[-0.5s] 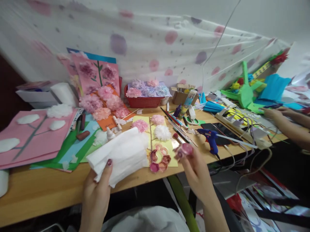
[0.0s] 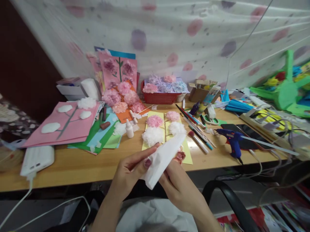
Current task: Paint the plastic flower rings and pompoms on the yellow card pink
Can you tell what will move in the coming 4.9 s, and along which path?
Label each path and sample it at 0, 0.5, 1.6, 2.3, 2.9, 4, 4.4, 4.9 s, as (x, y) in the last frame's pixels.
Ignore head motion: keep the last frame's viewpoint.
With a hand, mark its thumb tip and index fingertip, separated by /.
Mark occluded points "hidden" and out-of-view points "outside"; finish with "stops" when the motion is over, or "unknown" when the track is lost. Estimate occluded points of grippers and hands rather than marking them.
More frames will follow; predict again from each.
white tissue: (162, 160) (153, 171) (144, 157) (158, 164) (151, 161) (164, 169) (167, 168) (158, 165)
left hand: (149, 155)/(154, 151) (143, 166)/(142, 164) (139, 156)/(141, 159) (152, 162)/(161, 159) (154, 154)/(154, 144) (165, 166)/(167, 158) (164, 166)/(172, 161) (162, 154)/(166, 150)
right hand: (154, 169)/(149, 173) (146, 179)/(137, 179) (148, 165)/(147, 171) (155, 170)/(146, 170) (163, 159)/(155, 168) (169, 167)/(157, 171) (172, 169)/(169, 184) (168, 156)/(153, 159)

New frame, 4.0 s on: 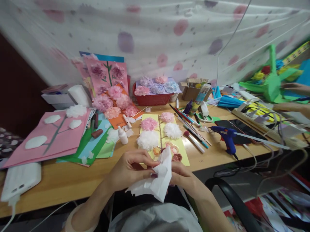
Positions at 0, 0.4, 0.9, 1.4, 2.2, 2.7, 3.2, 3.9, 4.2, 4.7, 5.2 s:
white tissue: (157, 179) (161, 178) (151, 175) (152, 177) (145, 165) (137, 159) (138, 169) (132, 175) (138, 171) (134, 175) (137, 178)
small clear pink jar: hidden hidden hidden hidden (153, 161) (149, 168) (161, 178) (168, 179) (164, 176) (166, 184) (165, 178)
left hand: (158, 175)/(160, 166) (158, 175)/(165, 169) (155, 162)/(158, 158) (161, 160)/(163, 155) unknown
right hand: (163, 176)/(151, 180) (165, 179)/(164, 194) (161, 165)/(147, 168) (163, 161)/(154, 170) (152, 160)/(150, 173) (152, 170)/(145, 180) (171, 182)/(153, 186) (177, 185)/(160, 189) (171, 184)/(153, 182) (172, 191)/(152, 189) (171, 187)/(156, 170)

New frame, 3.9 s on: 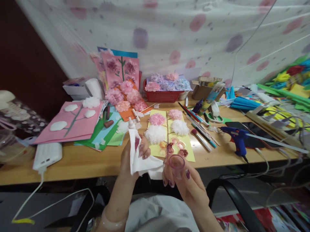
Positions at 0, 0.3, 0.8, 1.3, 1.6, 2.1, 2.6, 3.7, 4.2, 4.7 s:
white tissue: (141, 160) (147, 157) (144, 160) (146, 163) (143, 167) (158, 162) (156, 164) (160, 170) (161, 167) (164, 160)
small clear pink jar: (176, 165) (172, 162) (174, 169) (174, 163) (172, 167) (205, 148) (198, 147) stops
left hand: (137, 134)/(140, 141) (146, 141)/(144, 131) (139, 137)/(138, 138) (146, 145)/(144, 140) (143, 149)/(147, 157) (160, 150)/(156, 145) (155, 142)/(154, 155) (160, 145)/(162, 150) (156, 145)/(154, 146) (162, 145)/(157, 146)
right hand: (185, 170)/(168, 173) (179, 169)/(162, 166) (180, 174)/(161, 173) (179, 171)/(165, 156) (176, 176)/(163, 162) (201, 149)/(204, 145) (200, 161)/(205, 154) (167, 155)/(169, 147) (168, 159)/(164, 153) (168, 159)/(164, 149)

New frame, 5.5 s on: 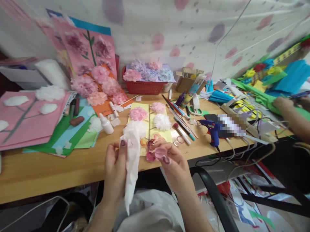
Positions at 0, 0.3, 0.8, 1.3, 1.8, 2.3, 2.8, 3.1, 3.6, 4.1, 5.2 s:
white tissue: (131, 162) (131, 144) (142, 168) (141, 177) (134, 198) (126, 180) (139, 192) (136, 200) (134, 191) (142, 196) (133, 173)
small round pink lid: (160, 153) (151, 154) (146, 161) (145, 163) (144, 165) (143, 168) (141, 169) (143, 169) (147, 166) (147, 169) (193, 153)
left hand: (126, 141)/(123, 148) (131, 146)/(116, 146) (128, 154)/(133, 152) (141, 166)/(146, 170) (134, 158)/(134, 173) (121, 151)/(129, 153) (139, 160)/(141, 167) (141, 159)/(144, 169) (135, 152)/(137, 165) (140, 159)/(143, 167) (130, 144)/(132, 153)
right hand: (162, 156)/(159, 153) (161, 153)/(150, 157) (148, 156)/(153, 173) (148, 165)/(136, 174) (141, 167)/(144, 181) (147, 163)/(149, 177) (140, 167)/(143, 173) (146, 165)/(145, 179) (151, 160)/(149, 177) (150, 162)/(150, 180) (179, 149)/(187, 142)

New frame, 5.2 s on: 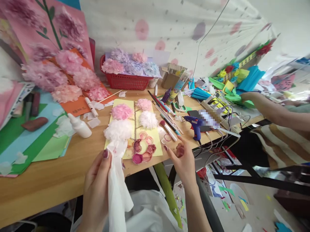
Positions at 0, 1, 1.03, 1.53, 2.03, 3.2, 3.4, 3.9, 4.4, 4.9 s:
white tissue: (118, 184) (117, 170) (120, 169) (127, 173) (115, 197) (103, 149) (108, 150) (114, 143) (120, 152) (120, 148)
small clear pink jar: (166, 139) (133, 170) (133, 171) (128, 170) (123, 169) (128, 152) (130, 160) hidden hidden hidden
small round pink lid: (180, 150) hidden hidden hidden hidden (133, 166) (133, 166) (134, 167) (135, 168) hidden
left hand: (112, 150)/(116, 159) (93, 167)/(118, 152) (96, 166)/(121, 151) (126, 182)/(126, 170) (108, 158)/(109, 186) (82, 134)/(99, 127) (98, 145)/(94, 126) (117, 159)/(121, 156) (121, 160)/(124, 161) (120, 159)/(123, 160)
right hand: (167, 147)/(174, 139) (124, 182)/(123, 168) (124, 182)/(123, 170) (129, 165)/(132, 185) (113, 180)/(122, 168) (133, 152)/(130, 160) (131, 154)/(133, 170) (130, 154)/(133, 165) (131, 159)/(133, 164) (131, 151)/(133, 165)

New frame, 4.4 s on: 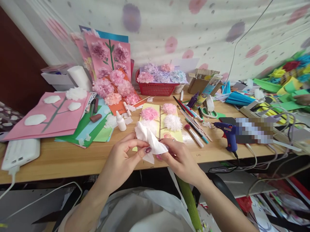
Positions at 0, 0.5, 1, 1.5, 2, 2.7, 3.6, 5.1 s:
white tissue: (149, 140) (149, 139) (147, 137) (145, 138) (142, 137) (126, 133) (143, 144) (112, 129)
small clear pink jar: hidden hidden hidden (152, 150) (152, 148) (154, 143) hidden (161, 148)
left hand: (150, 147)/(152, 149) (148, 147)/(151, 149) (147, 145)/(148, 147) (145, 145)/(147, 147) (142, 143)/(143, 145) (125, 135)/(123, 133) (142, 150)/(144, 151) (115, 141)/(110, 144)
right hand: (157, 149)/(158, 155) (157, 143)/(157, 157) (157, 142)/(155, 158) (154, 146)/(153, 151) (149, 149)/(150, 147) (160, 137)/(149, 153) (155, 141)/(155, 162) (155, 136)/(164, 156)

